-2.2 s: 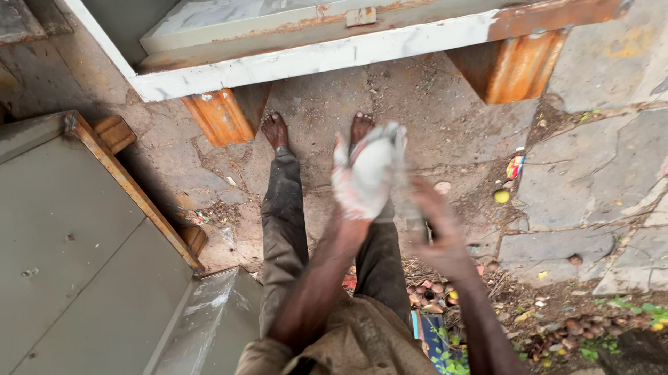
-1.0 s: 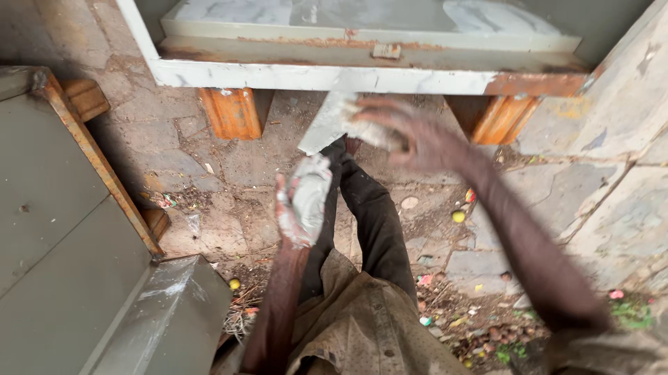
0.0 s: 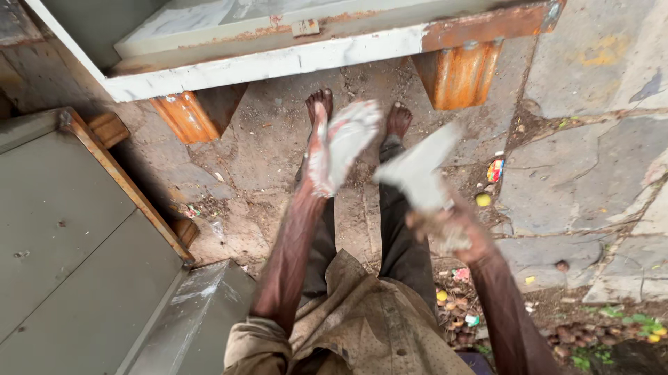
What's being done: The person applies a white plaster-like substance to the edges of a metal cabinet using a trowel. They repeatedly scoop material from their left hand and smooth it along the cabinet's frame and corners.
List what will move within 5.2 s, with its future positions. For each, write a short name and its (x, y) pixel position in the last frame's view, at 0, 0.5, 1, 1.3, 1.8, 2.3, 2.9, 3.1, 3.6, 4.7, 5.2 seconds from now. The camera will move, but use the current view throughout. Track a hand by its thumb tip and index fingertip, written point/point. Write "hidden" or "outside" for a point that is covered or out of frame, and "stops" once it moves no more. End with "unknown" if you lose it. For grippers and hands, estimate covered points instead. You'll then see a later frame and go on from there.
wide putty knife: (426, 181) (434, 67) (438, 74) (435, 53) (441, 52) (436, 53) (441, 49) (435, 77) (473, 85) (438, 179) (490, 120)
lump of white putty: (347, 144) (315, 199) (318, 198) (320, 196) (324, 197) (323, 195) (324, 194) (325, 195) (326, 191) (402, 135) (366, 140)
left hand: (313, 108)/(362, 104) (304, 170)/(325, 170) (306, 172)/(328, 171) (308, 170)/(329, 169) (311, 168)/(335, 168) (311, 170)/(333, 169) (310, 165)/(334, 165) (312, 165)/(335, 165) (313, 165)/(335, 164) (372, 109)/(418, 98) (347, 104)/(376, 104)
right hand: (432, 217)/(425, 171) (422, 111)/(436, 78) (424, 123)/(440, 87) (418, 106)/(434, 65) (430, 107)/(442, 64) (419, 105)/(434, 70) (433, 100)/(444, 55) (423, 127)/(437, 78) (456, 129)/(479, 95) (444, 214)/(447, 170) (474, 165)/(494, 128)

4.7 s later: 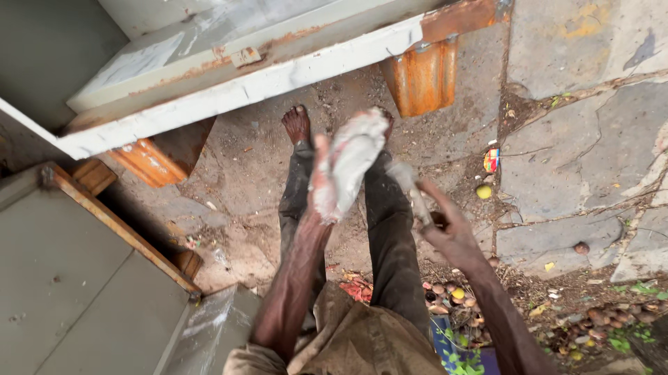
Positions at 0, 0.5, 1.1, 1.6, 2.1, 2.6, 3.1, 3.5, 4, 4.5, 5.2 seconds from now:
wide putty knife: (411, 193) (457, 122) (431, 43) (478, 39) (488, 53) (486, 65) (497, 173) (428, 196) (469, 187) outside outside
lump of white putty: (355, 158) (326, 162) (320, 214) (324, 210) (332, 206) (333, 206) (373, 186) (390, 160) (367, 160) (355, 221) (519, 216)
left hand: (314, 137)/(368, 115) (298, 130)/(334, 122) (301, 187)/(326, 182) (305, 183)/(332, 177) (314, 177)/(342, 172) (316, 173)/(342, 170) (342, 144)/(393, 140) (342, 136)/(391, 103) (325, 124)/(375, 112) (324, 197)/(349, 177) (466, 223)/(469, 186)
right hand: (423, 230)/(421, 181) (447, 173)/(464, 129) (423, 104)/(442, 53) (474, 93)/(492, 45) (470, 104)/(497, 66) (476, 94)/(491, 60) (526, 222)/(477, 196) (440, 236)/(427, 198) (486, 243)/(464, 193) outside outside

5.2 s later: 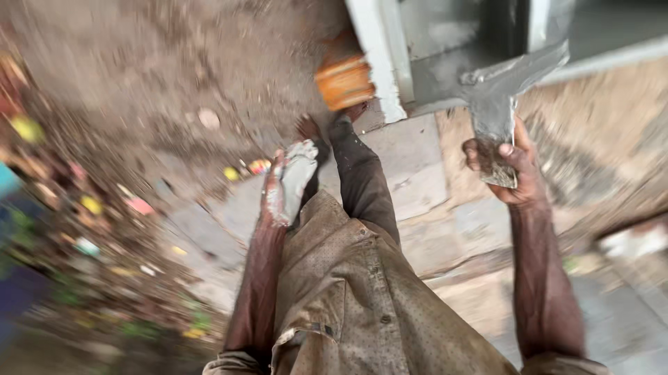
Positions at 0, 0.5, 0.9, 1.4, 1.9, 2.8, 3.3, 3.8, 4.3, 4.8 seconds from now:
wide putty knife: (497, 106) (405, 98) (398, 86) (406, 71) (421, 41) (399, 53) (424, 46) (401, 64) (398, 66) (452, 120)
lump of white putty: (296, 179) (329, 232) (376, 232) (397, 222) (405, 215) (411, 215) (414, 215) (416, 214) (416, 215) (410, 192)
left hand: (277, 152)/(299, 143) (304, 224)/(319, 205) (353, 228)/(365, 210) (373, 217)/(383, 199) (380, 210)/(391, 191) (386, 213)/(398, 193) (390, 212)/(399, 192) (390, 212)/(401, 191) (392, 213)/(401, 193) (384, 192)/(399, 162)
right hand: (500, 149)/(493, 107) (450, 123)/(407, 107) (450, 99)/(405, 96) (458, 81)/(413, 82) (469, 49)/(430, 49) (455, 50)/(408, 56) (476, 52)/(426, 57) (460, 69)/(409, 75) (449, 66)/(404, 72) (486, 139)/(452, 114)

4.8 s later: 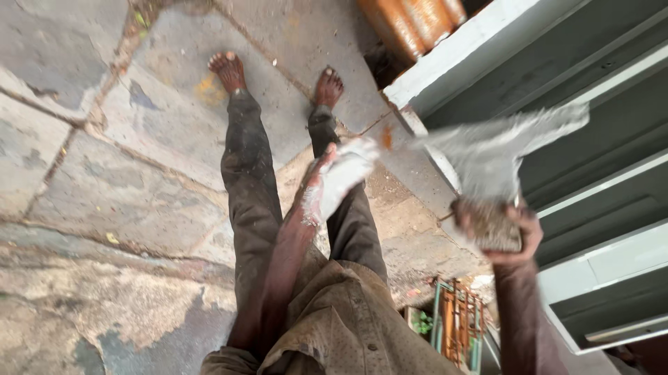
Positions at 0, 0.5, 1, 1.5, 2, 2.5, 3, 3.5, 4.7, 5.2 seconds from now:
wide putty knife: (491, 167) (370, 193) (482, 59) (469, 48) (515, 106) (462, 201) (461, 178) (452, 204) (412, 95) (364, 189)
lump of white putty: (342, 177) (355, 157) (307, 187) (295, 197) (308, 194) (381, 186) (320, 154) (343, 184) outside (483, 80)
left hand: (329, 148)/(359, 138) (303, 138)/(355, 105) (270, 163)/(308, 139) (259, 182)/(288, 176) (283, 166)/(305, 153) (338, 137)/(406, 131) (270, 123)/(327, 98) (303, 124)/(371, 120) outside outside/(564, 74)
right hand: (504, 210)/(489, 162) (382, 241)/(378, 204) (493, 123)/(487, 68) (490, 109)/(478, 60) (512, 157)/(516, 114) (428, 251)/(429, 215) (441, 228)/(432, 187) (430, 234)/(447, 205) (371, 97)/(419, 99) (338, 225)/(333, 187)

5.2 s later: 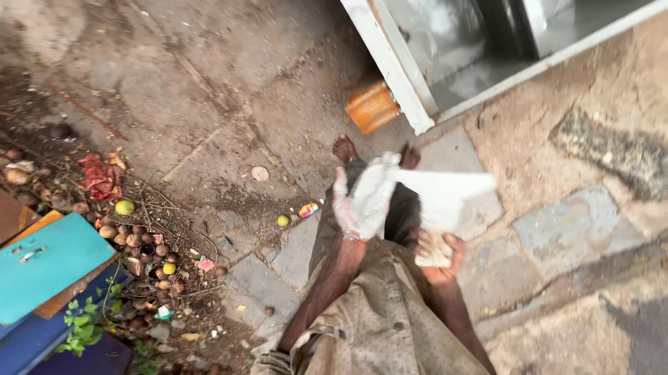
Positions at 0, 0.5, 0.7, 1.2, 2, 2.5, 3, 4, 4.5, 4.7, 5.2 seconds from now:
wide putty knife: (440, 206) (476, 235) (474, 309) outside (424, 346) (479, 275) (489, 165) (427, 123) (450, 113) (450, 123) (441, 111)
lump of white putty: (371, 196) (401, 241) (448, 308) outside (409, 334) (454, 270) (422, 266) (407, 267) (408, 266) (409, 266) (408, 257)
left hand: (335, 166)/(379, 154) (380, 225)/(426, 189) (464, 310)/(491, 238) outside (369, 322)/(413, 294) (452, 253)/(453, 225) (397, 251)/(415, 234) (388, 254)/(403, 245) (389, 248)/(405, 240) (390, 246)/(406, 239) (390, 243)/(406, 234)
right hand: (451, 233)/(429, 224) (504, 277)/(482, 224) (517, 338)/(472, 294) outside outside/(437, 356) (515, 317)/(491, 272) (497, 204)/(502, 171) (422, 146)/(430, 135) (442, 130)/(454, 121) (441, 136)/(449, 125) (443, 140)/(445, 124)

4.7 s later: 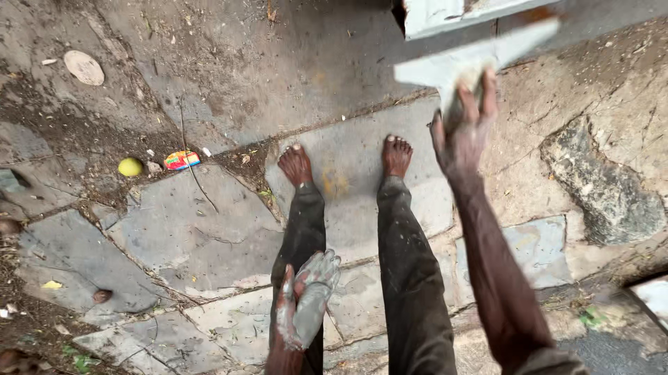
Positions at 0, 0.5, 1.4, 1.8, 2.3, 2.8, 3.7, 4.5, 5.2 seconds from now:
wide putty knife: (468, 67) (457, 37) (509, 57) (491, 51) (496, 32) (487, 28) (491, 39) (620, 32) (559, 258)
lump of white putty: (312, 306) (314, 291) (313, 303) (311, 305) (310, 304) (302, 306) (301, 309) (335, 305) (399, 292)
left hand: (289, 265)/(322, 255) (291, 261)/(324, 248) (287, 255)/(326, 242) (284, 263)/(325, 251) (281, 260)/(322, 246) (278, 257)/(319, 247) (272, 259)/(313, 247) (305, 257)/(346, 241) (321, 222)/(413, 184)
right hand: (436, 92)/(467, 67) (434, 102)/(455, 65) (475, 138)/(505, 95) (458, 120)/(493, 77) (467, 124)/(498, 47) (455, 113)/(487, 49) (465, 128)/(498, 62) outside/(641, 40) (615, 318)/(552, 265)

